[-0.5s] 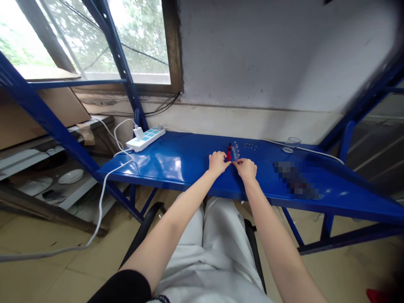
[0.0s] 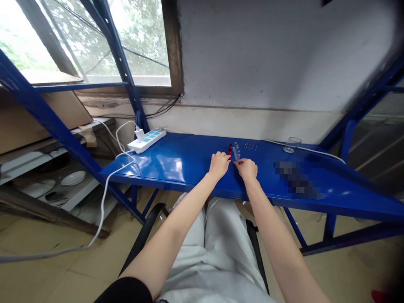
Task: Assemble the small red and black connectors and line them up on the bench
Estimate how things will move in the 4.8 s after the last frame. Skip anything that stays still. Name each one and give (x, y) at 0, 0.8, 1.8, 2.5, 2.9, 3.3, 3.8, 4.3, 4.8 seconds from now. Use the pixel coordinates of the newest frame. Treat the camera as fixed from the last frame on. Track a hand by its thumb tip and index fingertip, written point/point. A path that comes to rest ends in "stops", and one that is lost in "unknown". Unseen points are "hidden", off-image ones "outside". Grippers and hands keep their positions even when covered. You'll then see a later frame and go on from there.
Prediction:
small red connector: (229, 156) (228, 154) (226, 154) (223, 155) (200, 151) (187, 148) (190, 147) stops
left hand: (229, 160)/(231, 157) (223, 152)/(224, 152) (226, 154)/(226, 154) (226, 159)/(225, 161) (203, 155)/(201, 155) (189, 153)/(186, 152) (192, 152)/(189, 152) (192, 147)/(189, 149) (226, 160)/(232, 150)
right hand: (236, 162)/(237, 164) (231, 161)/(232, 163) (229, 158)/(230, 161) (228, 159)/(228, 163) (219, 162)/(220, 161) (221, 161)/(220, 163) (222, 161)/(221, 163) (240, 159)/(241, 156) (234, 160)/(237, 159)

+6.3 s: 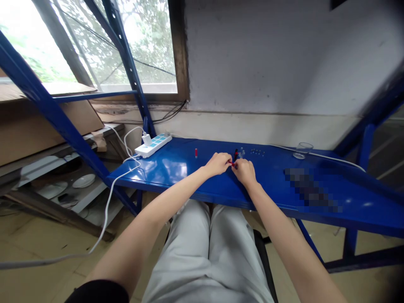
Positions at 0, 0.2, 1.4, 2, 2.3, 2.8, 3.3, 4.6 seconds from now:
small red connector: (232, 164) (233, 164) (205, 155) (203, 153) stops
left hand: (230, 163)/(231, 163) (231, 164)/(233, 163) (179, 156)/(180, 156) (179, 156)/(179, 156) (179, 157)/(179, 156) (204, 160)/(207, 158) (231, 163)/(238, 150) (228, 159)/(228, 157)
right hand: (234, 166)/(235, 168) (232, 166)/(234, 169) (204, 160)/(206, 161) (201, 158)/(203, 158) (200, 159)/(203, 157) (237, 139)/(237, 138) (254, 159)/(252, 160) (241, 161)/(243, 162)

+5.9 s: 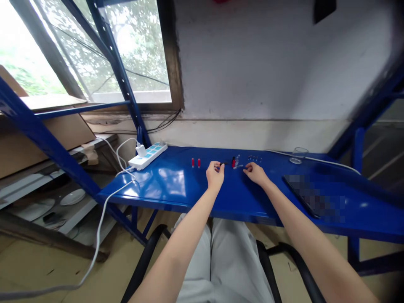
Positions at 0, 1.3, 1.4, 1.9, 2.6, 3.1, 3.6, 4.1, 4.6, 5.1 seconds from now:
small black connector: (223, 165) (220, 166) (220, 166) (221, 169) (223, 171) (224, 172) (225, 171) (207, 165) stops
left hand: (223, 165)/(221, 165) (222, 167)/(220, 166) (220, 168)/(218, 167) (220, 169)/(218, 169) (221, 170)/(218, 168) (224, 172)/(222, 167) (199, 162)/(199, 163) (183, 164)/(187, 167) stops
right hand: (245, 170)/(245, 168) (240, 161)/(244, 162) (235, 163)/(238, 164) (230, 168)/(232, 168) (226, 172)/(226, 173) (223, 174)/(223, 175) (221, 174)/(223, 175) (205, 170)/(207, 172) (202, 169)/(204, 169) (203, 170)/(206, 169)

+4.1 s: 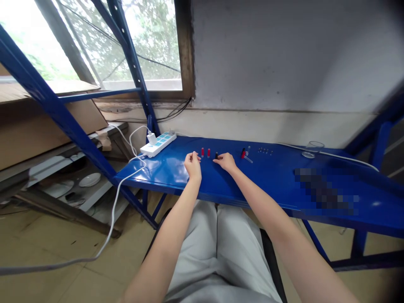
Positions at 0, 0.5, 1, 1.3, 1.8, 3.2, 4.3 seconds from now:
left hand: (194, 152)/(197, 155) (194, 152)/(197, 155) (194, 152)/(197, 155) (209, 155)/(211, 157) (242, 161)/(245, 148) (237, 160)/(237, 159) (233, 160)/(234, 158)
right hand: (213, 160)/(216, 162) (211, 158)/(213, 159) (212, 160)/(214, 159) (231, 155)/(229, 157) (250, 158)/(250, 157) (247, 160)/(247, 160) (249, 152)/(252, 155)

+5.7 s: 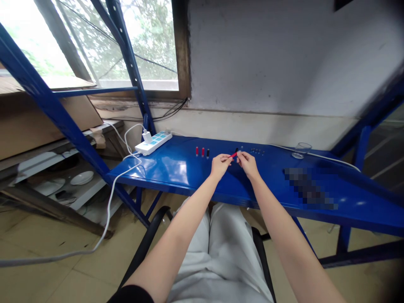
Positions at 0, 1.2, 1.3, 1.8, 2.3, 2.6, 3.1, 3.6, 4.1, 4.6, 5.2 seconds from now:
small red connector: (234, 156) (229, 154) (224, 154) (213, 153) stops
small black connector: (236, 151) (236, 151) (236, 151) (236, 151) (236, 151) (236, 152) (232, 150) (227, 160) (222, 157) (223, 157) (224, 159)
left hand: (232, 158)/(231, 157) (226, 153)/(225, 153) (214, 149)/(215, 152) (204, 151)/(207, 154) (212, 153)/(214, 157) (222, 158)/(223, 164) (224, 161)/(226, 159) (223, 163)/(228, 158) (219, 158)/(220, 156) (219, 158)/(220, 157) (223, 161)/(222, 159)
right hand: (237, 153)/(237, 159) (226, 157)/(225, 157) (220, 157)/(221, 158) (211, 159)/(212, 158) (238, 157)/(241, 159) (233, 156)/(242, 154) (230, 153)/(232, 153) (228, 161)/(225, 161) (227, 160)/(227, 161) (228, 160)/(227, 161) (227, 160)/(225, 154)

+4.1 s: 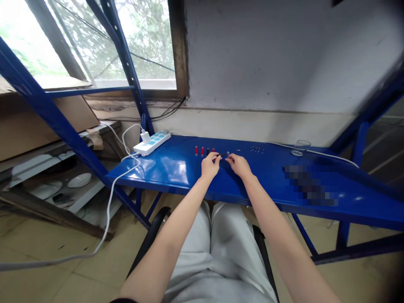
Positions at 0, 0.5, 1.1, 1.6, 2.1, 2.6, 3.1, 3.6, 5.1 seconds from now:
left hand: (219, 157)/(220, 155) (219, 157)/(220, 156) (222, 160)/(222, 158) (207, 150)/(210, 154) (207, 154)/(210, 155) (215, 156)/(216, 161) (212, 155)/(215, 162) (212, 154)/(214, 162) (209, 153)/(212, 159)
right hand: (227, 159)/(227, 160) (228, 159)/(227, 160) (227, 159)/(224, 153) (222, 155)/(224, 155) (218, 158)/(220, 158) (224, 160)/(226, 159) (239, 153)/(237, 154) (237, 154)/(235, 155) (217, 158)/(220, 157)

